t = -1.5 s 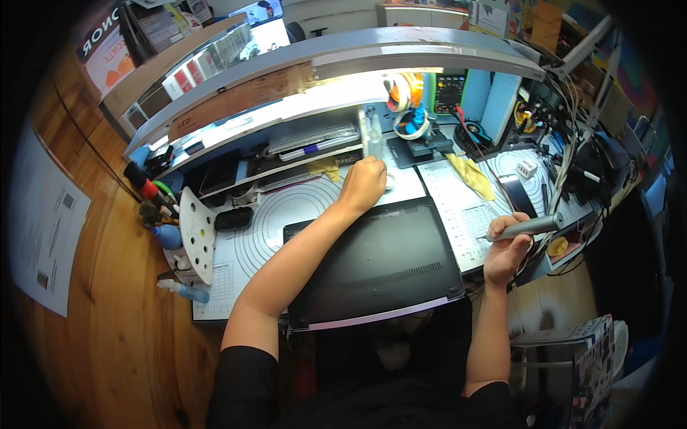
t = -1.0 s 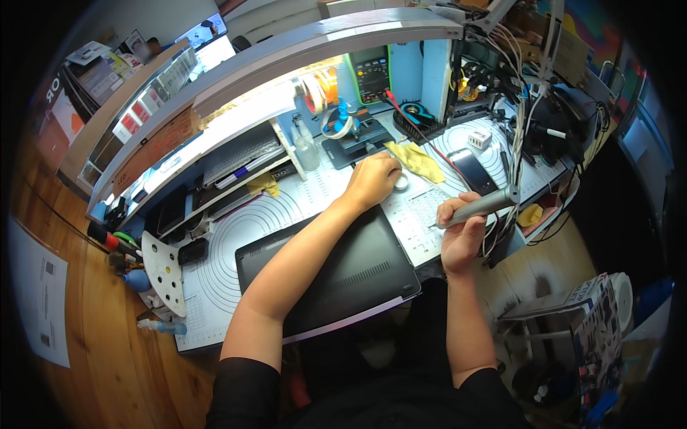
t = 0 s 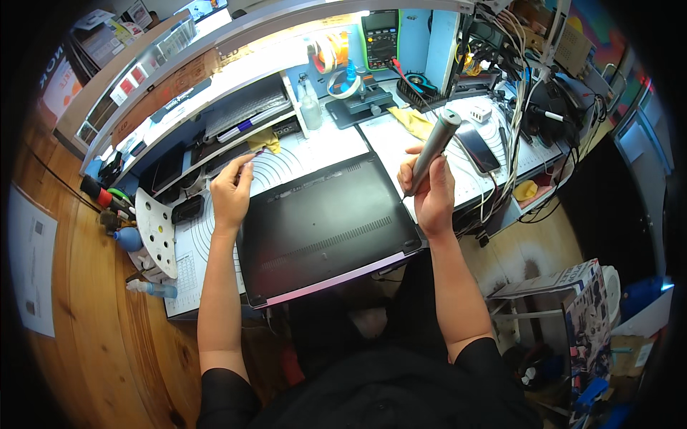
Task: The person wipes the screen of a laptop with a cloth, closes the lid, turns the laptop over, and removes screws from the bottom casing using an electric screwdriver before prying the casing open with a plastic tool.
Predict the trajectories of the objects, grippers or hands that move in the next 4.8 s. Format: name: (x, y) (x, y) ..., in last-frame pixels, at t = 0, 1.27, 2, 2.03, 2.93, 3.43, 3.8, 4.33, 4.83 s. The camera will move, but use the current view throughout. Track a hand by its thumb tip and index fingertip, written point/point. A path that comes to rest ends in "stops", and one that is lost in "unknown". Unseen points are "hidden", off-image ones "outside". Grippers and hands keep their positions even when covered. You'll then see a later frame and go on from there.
gray electric screwdriver: (432, 150) (420, 149) (425, 146) (427, 146) (470, 199) (464, 197) (456, 196) (455, 196) (466, 194)
left hand: (249, 166)/(250, 157) (293, 177)/(292, 165) (391, 200)/(393, 187) (392, 201)/(393, 188) (397, 144)/(401, 139) (401, 145)/(406, 135) (397, 152)/(402, 140) (407, 224)/(409, 215) (411, 243)/(414, 232)
right hand: (446, 157)/(409, 151) (431, 151)/(403, 154) (439, 150)/(408, 150) (439, 151)/(409, 150) (480, 213)/(442, 200) (473, 211)/(436, 202) (465, 211)/(429, 202) (465, 209)/(429, 201) (477, 207)/(439, 197)

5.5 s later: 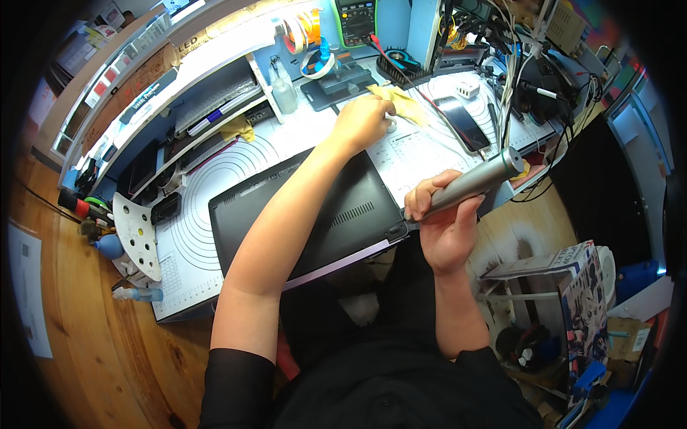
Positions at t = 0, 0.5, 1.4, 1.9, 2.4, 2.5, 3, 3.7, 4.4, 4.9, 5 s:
gray electric screwdriver: (469, 184) (434, 191) (421, 189) (424, 187) (438, 186) (445, 186) (495, 187) (421, 128) (367, 78) stops
left hand: (387, 120)/(389, 114) (354, 143)/(357, 127) (365, 234)/(364, 226) (379, 242)/(378, 232) (386, 240)/(379, 232) (388, 238)/(380, 231) (384, 119)/(387, 113) (297, 127)/(298, 115) (242, 154)/(241, 144) stops
right hand: (487, 202)/(437, 182) (443, 212)/(399, 197) (434, 206)/(393, 193) (435, 204)/(395, 194) (453, 201)/(406, 189) (464, 200)/(413, 187) (516, 204)/(469, 173) (436, 133)/(400, 131) (382, 74)/(356, 83) (378, 73)/(354, 83) (374, 73)/(352, 83)

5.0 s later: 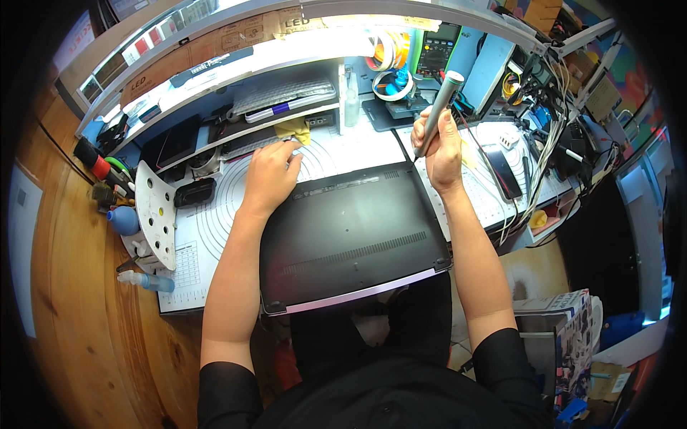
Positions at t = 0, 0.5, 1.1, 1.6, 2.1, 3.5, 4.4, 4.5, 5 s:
gray electric screwdriver: (437, 114) (434, 110) (443, 109) (382, 105) (376, 111) (400, 135) (394, 243) (398, 244) (400, 240)
left hand: (299, 157)/(298, 148) (302, 157)/(302, 150) (329, 171)/(329, 159) (336, 173)/(335, 175) (305, 152)/(316, 161) (340, 190)/(347, 192) (329, 181)/(335, 184) (332, 180)/(337, 184) (349, 205)/(357, 214)
right hand: (450, 112)/(424, 115) (446, 109)/(423, 112) (454, 106)/(427, 108) (396, 102)/(368, 107) (387, 108)/(365, 116) (424, 138)/(377, 133) (401, 261)/(359, 253) (404, 261)/(362, 254) (405, 258)/(364, 250)

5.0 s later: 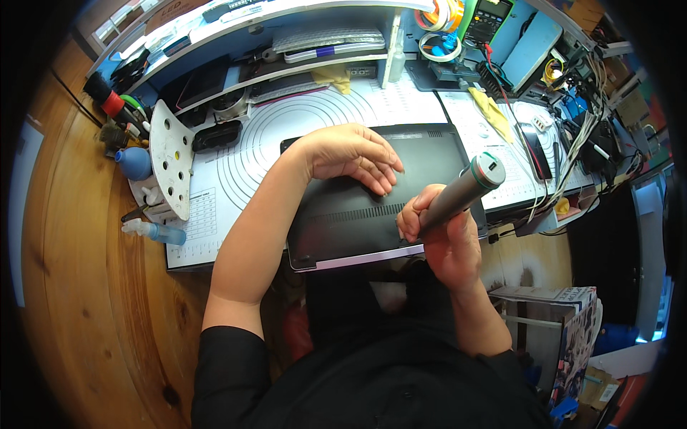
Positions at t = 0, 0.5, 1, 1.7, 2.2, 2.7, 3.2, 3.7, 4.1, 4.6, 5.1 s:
gray electric screwdriver: (458, 194) (460, 192) (495, 166) (320, 216) (323, 212) (321, 208) (348, 188) (446, 121) (332, 211) (299, 216) (286, 224)
left hand: (392, 157)/(398, 169) (399, 198)/(405, 203) (397, 207)/(398, 212) (365, 114)/(370, 122) (367, 115)/(372, 123) (369, 120)/(373, 128) (376, 146)/(382, 157) (374, 172)/(382, 173) (371, 135)/(379, 134) (364, 109)/(370, 113) (367, 110)/(371, 114)
right hand: (466, 213)/(415, 203) (473, 209)/(418, 198) (524, 190)/(456, 152) (323, 237)/(286, 232) (324, 233)/(288, 233) (324, 231)/(288, 232) (366, 207)/(310, 208) (473, 134)/(417, 113) (348, 227)/(291, 224) (302, 238)/(269, 237) (289, 241)/(265, 243)

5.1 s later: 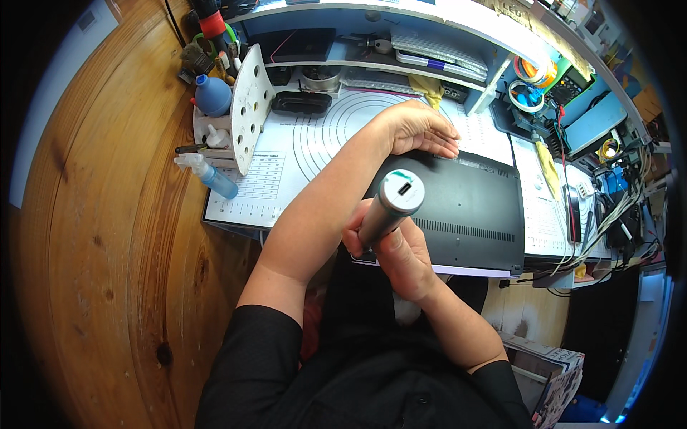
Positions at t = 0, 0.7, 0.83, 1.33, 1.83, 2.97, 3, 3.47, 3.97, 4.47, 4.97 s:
gray electric screwdriver: (386, 212) (403, 197) (437, 186) (406, 195) hidden (483, 159) (478, 161) (392, 202) (392, 203) stops
left hand: (456, 132)/(456, 136) (459, 147)/(457, 154) (458, 155)/(457, 165) (458, 155)/(455, 165) (458, 155)/(456, 164) (453, 155)/(451, 168) (453, 156)/(451, 169) stops
right hand: (390, 229)/(352, 225) (412, 220)/(358, 209) (459, 198)/(397, 189) (416, 214)/(366, 207) unknown

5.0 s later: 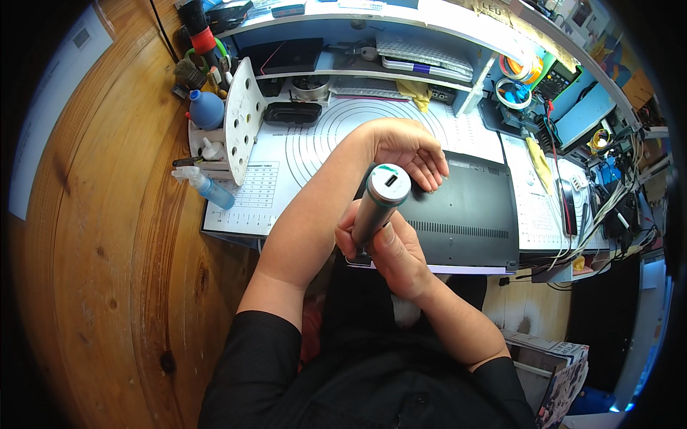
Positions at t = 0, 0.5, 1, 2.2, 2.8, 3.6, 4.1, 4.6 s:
gray electric screwdriver: (377, 208) (496, 163) (522, 148) (383, 138) (378, 137) (413, 85) (416, 66) (373, 78)
left hand: (443, 162)/(442, 174) (441, 165)/(441, 171) (442, 185)/(446, 187) (418, 104)/(419, 111) (415, 104)/(418, 112) (379, 111)/(385, 117) (373, 122)/(377, 122) (365, 104)/(362, 103)
right hand: (381, 226)/(343, 226) (516, 179)/(459, 155) (545, 159)/(505, 133) (392, 149)/(359, 149) (386, 146)/(351, 151) (435, 82)/(391, 82) (432, 60)/(401, 58) (383, 73)/(359, 82)

